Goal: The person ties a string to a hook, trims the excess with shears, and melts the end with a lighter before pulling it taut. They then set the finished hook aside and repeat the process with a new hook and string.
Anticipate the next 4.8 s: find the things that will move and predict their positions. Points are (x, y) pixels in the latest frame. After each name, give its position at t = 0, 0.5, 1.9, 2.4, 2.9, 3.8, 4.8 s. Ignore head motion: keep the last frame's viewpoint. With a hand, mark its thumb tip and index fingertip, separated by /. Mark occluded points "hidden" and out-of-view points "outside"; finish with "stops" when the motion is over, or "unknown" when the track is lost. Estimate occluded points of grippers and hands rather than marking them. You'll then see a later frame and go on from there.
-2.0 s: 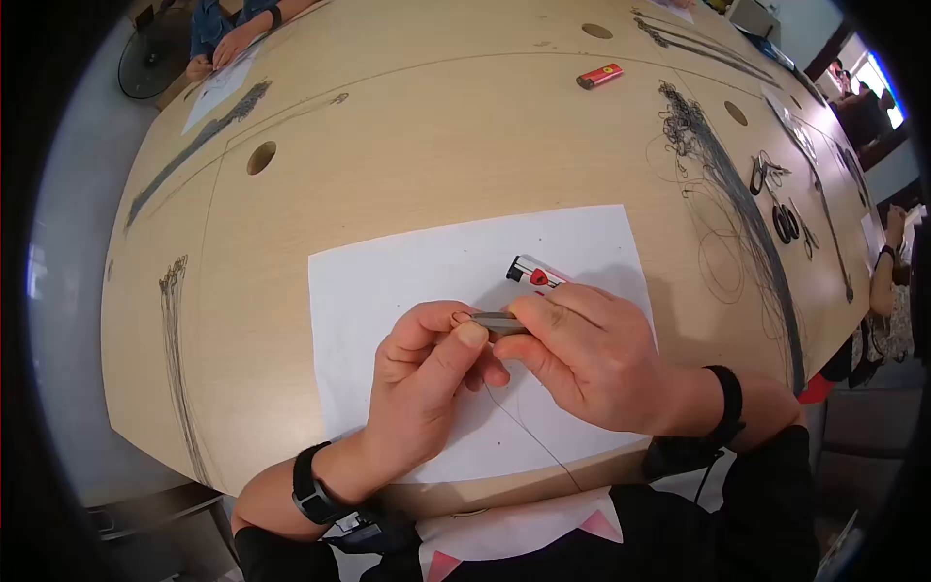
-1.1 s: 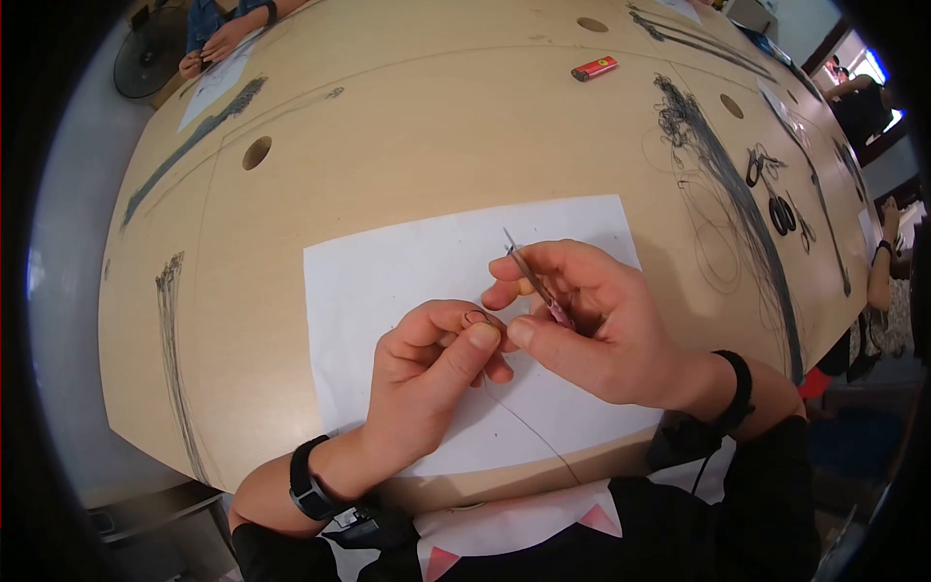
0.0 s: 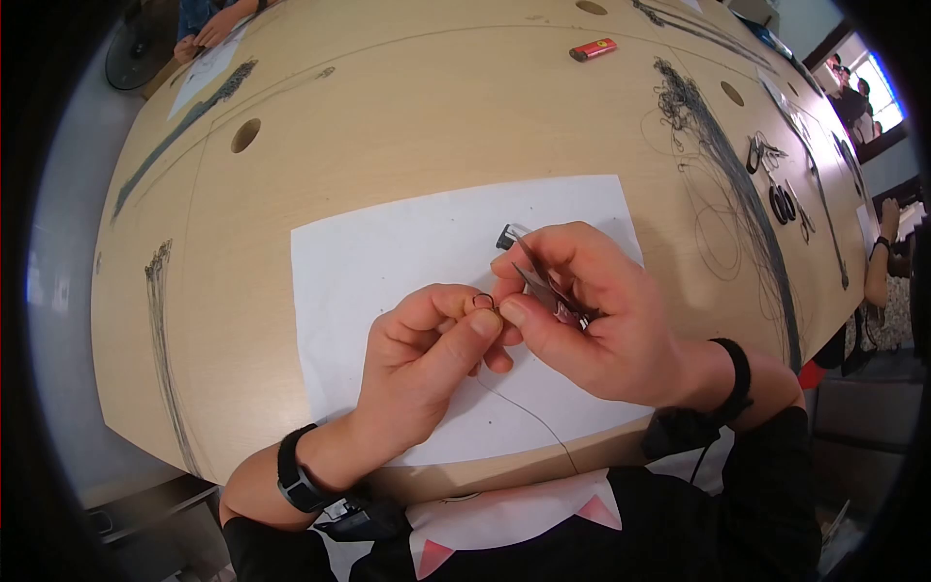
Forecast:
pink thread snips: (559, 297) (517, 299) (509, 296) (510, 298) (524, 297) (508, 299) (551, 307)
fishing hook with tied string: (487, 300) (451, 284) hidden (455, 285) (449, 278) hidden (494, 304)
left hand: (478, 317)/(497, 310) (445, 301)/(458, 288) unknown
right hand: (523, 317)/(514, 268) (504, 330)/(519, 288) (502, 327)/(519, 302) (503, 328)/(520, 308) (511, 313)/(519, 307) (505, 325)/(520, 314) (516, 325)/(516, 305)

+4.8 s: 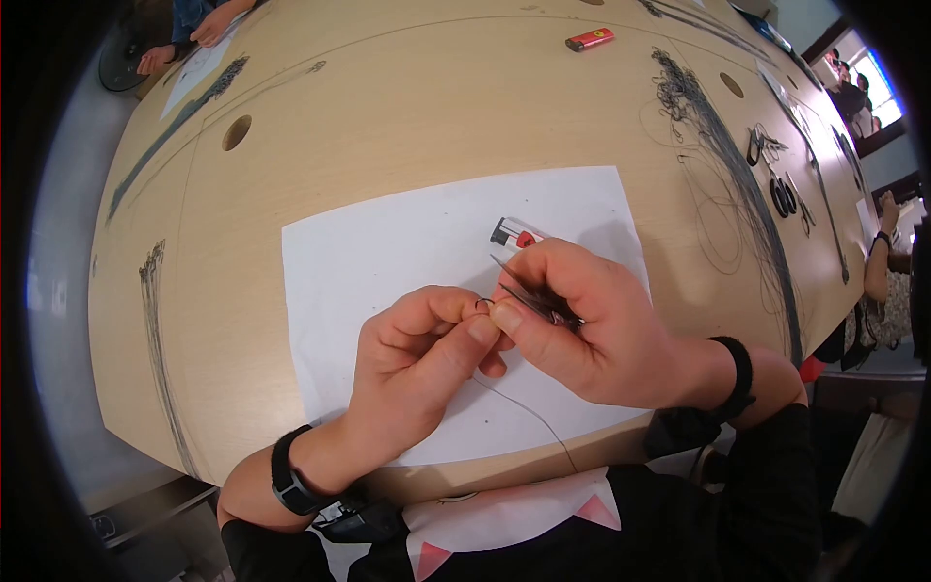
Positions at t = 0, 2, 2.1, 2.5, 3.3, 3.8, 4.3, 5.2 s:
pink thread snips: (547, 306) (510, 301) (510, 301) (508, 300) (522, 301) (515, 305) (500, 308) (561, 302)
fishing hook with tied string: (487, 303) hidden hidden (456, 280) (442, 277) (464, 302) (464, 301) (488, 305)
right hand: (510, 325)/(510, 304) (497, 329)/(522, 317) (497, 330)/(523, 318) (500, 329)/(527, 321) (508, 321)/(529, 305) (512, 329)/(524, 337) (510, 333)/(487, 311) (522, 331)/(509, 261)

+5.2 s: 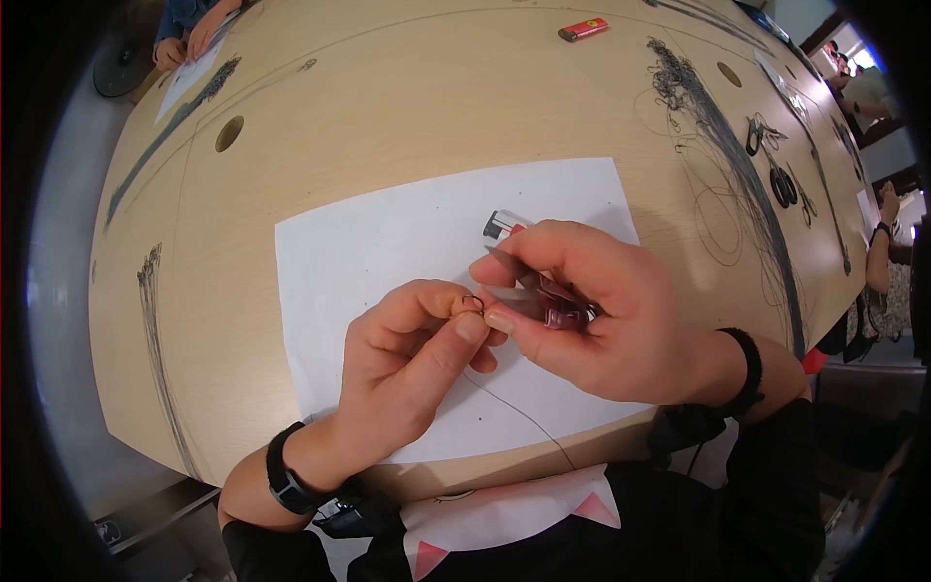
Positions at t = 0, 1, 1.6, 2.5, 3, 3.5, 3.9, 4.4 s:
pink thread snips: (553, 297) (560, 319) (512, 305) (503, 301) (502, 300) (504, 301) (519, 295) (544, 299)
fishing hook with tied string: (477, 301) (489, 314) (435, 275) (445, 279) (443, 278) (437, 273) (431, 269) (474, 299)
left hand: (466, 330)/(480, 314) (471, 333)/(491, 318) (420, 297)/(442, 279) (438, 301)/(451, 286) (433, 301)/(450, 285) unknown
right hand: (513, 328)/(497, 256) (516, 337)/(498, 276) (488, 340)/(511, 305) (486, 339)/(513, 312) (485, 334)/(513, 317) (491, 325)/(509, 325) (492, 324)/(497, 310) (503, 317)/(503, 294)

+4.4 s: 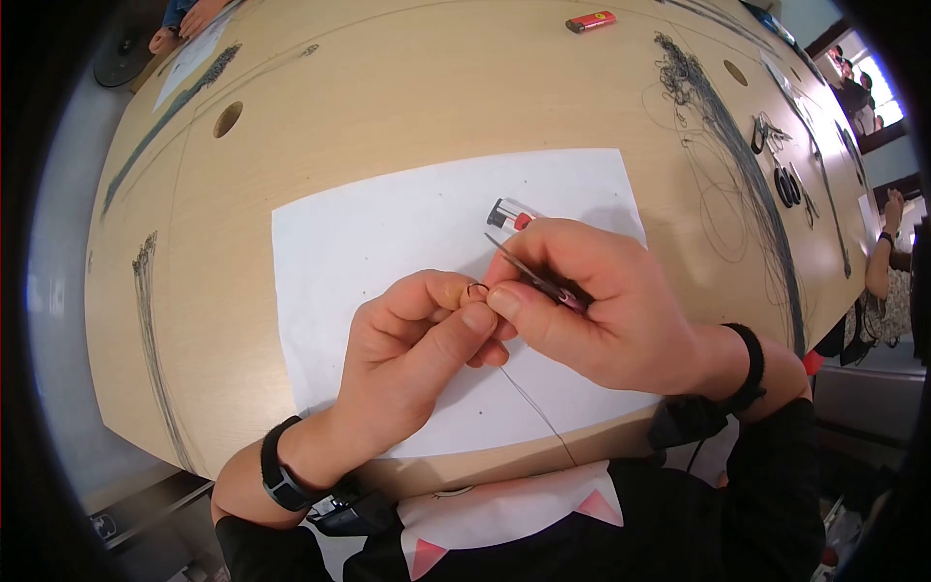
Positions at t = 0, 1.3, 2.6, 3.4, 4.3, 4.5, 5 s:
pink thread snips: (554, 290) (512, 292) (511, 287) (509, 293) stops
fishing hook with tied string: (480, 288) (452, 263) (456, 263) (453, 274) stops
left hand: (470, 312)/(489, 302) (437, 291)/(460, 273) (441, 285)/(462, 264) (444, 292)/(466, 276) (444, 295)/(466, 281) (452, 297)/(460, 275) (451, 298)/(459, 281)
right hand: (511, 307)/(510, 283) (495, 327)/(519, 302) (497, 314)/(531, 308) (491, 326)/(523, 310) (491, 326)/(522, 311) (489, 326)/(520, 311) (489, 324)/(514, 321)

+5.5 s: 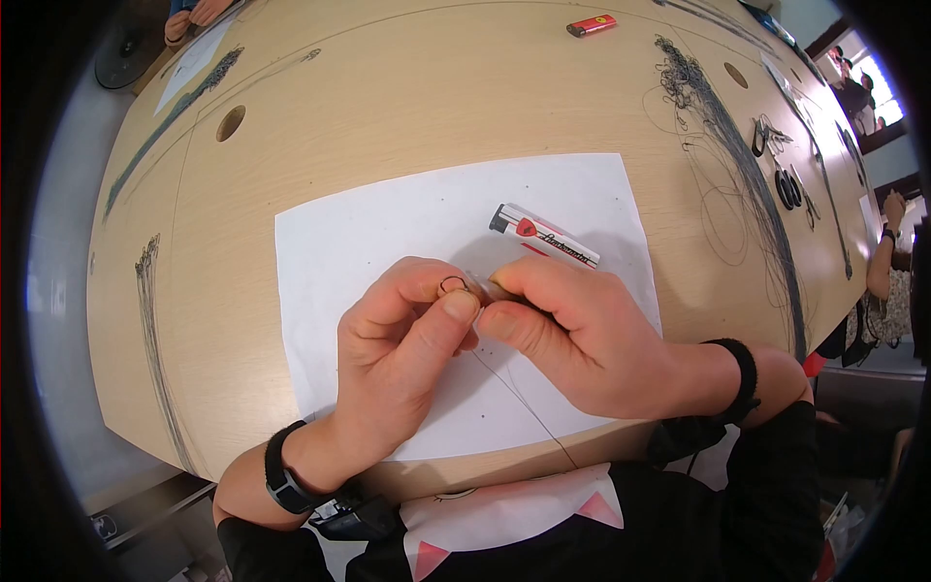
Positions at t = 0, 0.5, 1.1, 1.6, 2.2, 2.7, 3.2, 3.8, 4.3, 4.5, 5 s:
pink thread snips: (509, 297) (549, 297) (553, 299) (556, 300) (569, 186) (557, 175) stops
white lighter with red heart: (543, 234) (543, 234) (543, 234) (543, 234) (543, 234) (530, 218) (546, 302) (545, 310) stops
fishing hook with tied string: (457, 281) (484, 303) (481, 294) (483, 296) (463, 284) (449, 273) (457, 275) (470, 281) stops
left hand: (457, 302)/(465, 285) (481, 326)/(486, 316) (472, 319)/(489, 313) unknown
right hand: (494, 323)/(514, 321) (512, 316)/(508, 296) (513, 308)/(509, 289) (514, 310)/(514, 293) (569, 201)/(582, 189) (542, 234)/(550, 225) (527, 212)/(539, 329) (522, 239)/(530, 333) stops

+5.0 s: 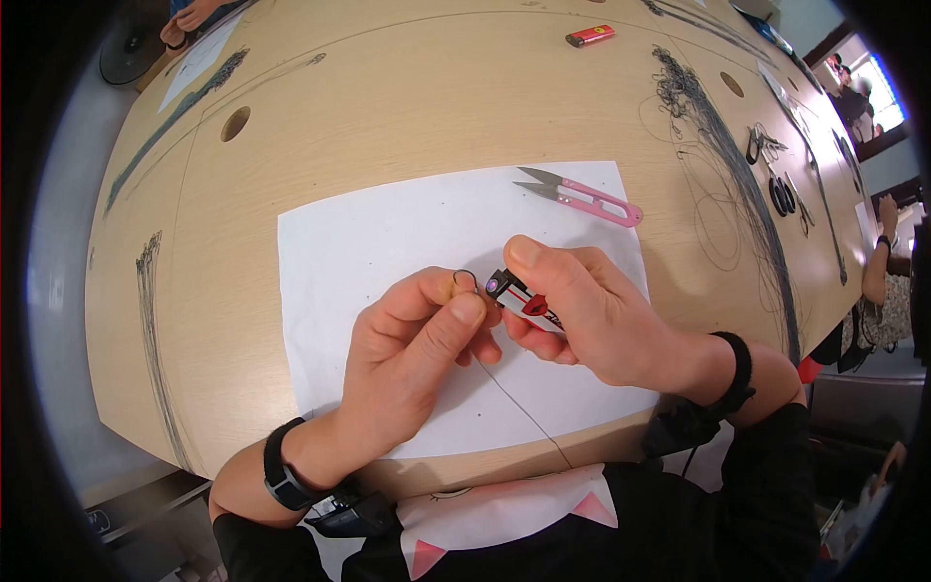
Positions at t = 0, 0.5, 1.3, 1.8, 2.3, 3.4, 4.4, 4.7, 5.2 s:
white lighter with red heart: (534, 306) (502, 240) (537, 236) stops
fishing hook with tied string: (468, 275) (464, 273) (479, 292) (483, 299) (491, 315) (497, 300) (458, 309) (401, 328) hidden
left hand: (464, 305)/(484, 298) (460, 301)/(479, 290) (470, 316)/(487, 310) (475, 319)/(495, 322) (487, 337)/(508, 343) (482, 337)/(497, 309) (460, 318)/(477, 310) (378, 345)/(421, 327) unknown
right hand: (516, 237)/(525, 330) (518, 233)/(531, 279) (521, 310)/(509, 296) (517, 307)/(503, 304) (520, 314)/(516, 317) (518, 306)/(523, 297) (490, 346)/(486, 275) (497, 427)/(462, 358) (481, 497)/(473, 481)

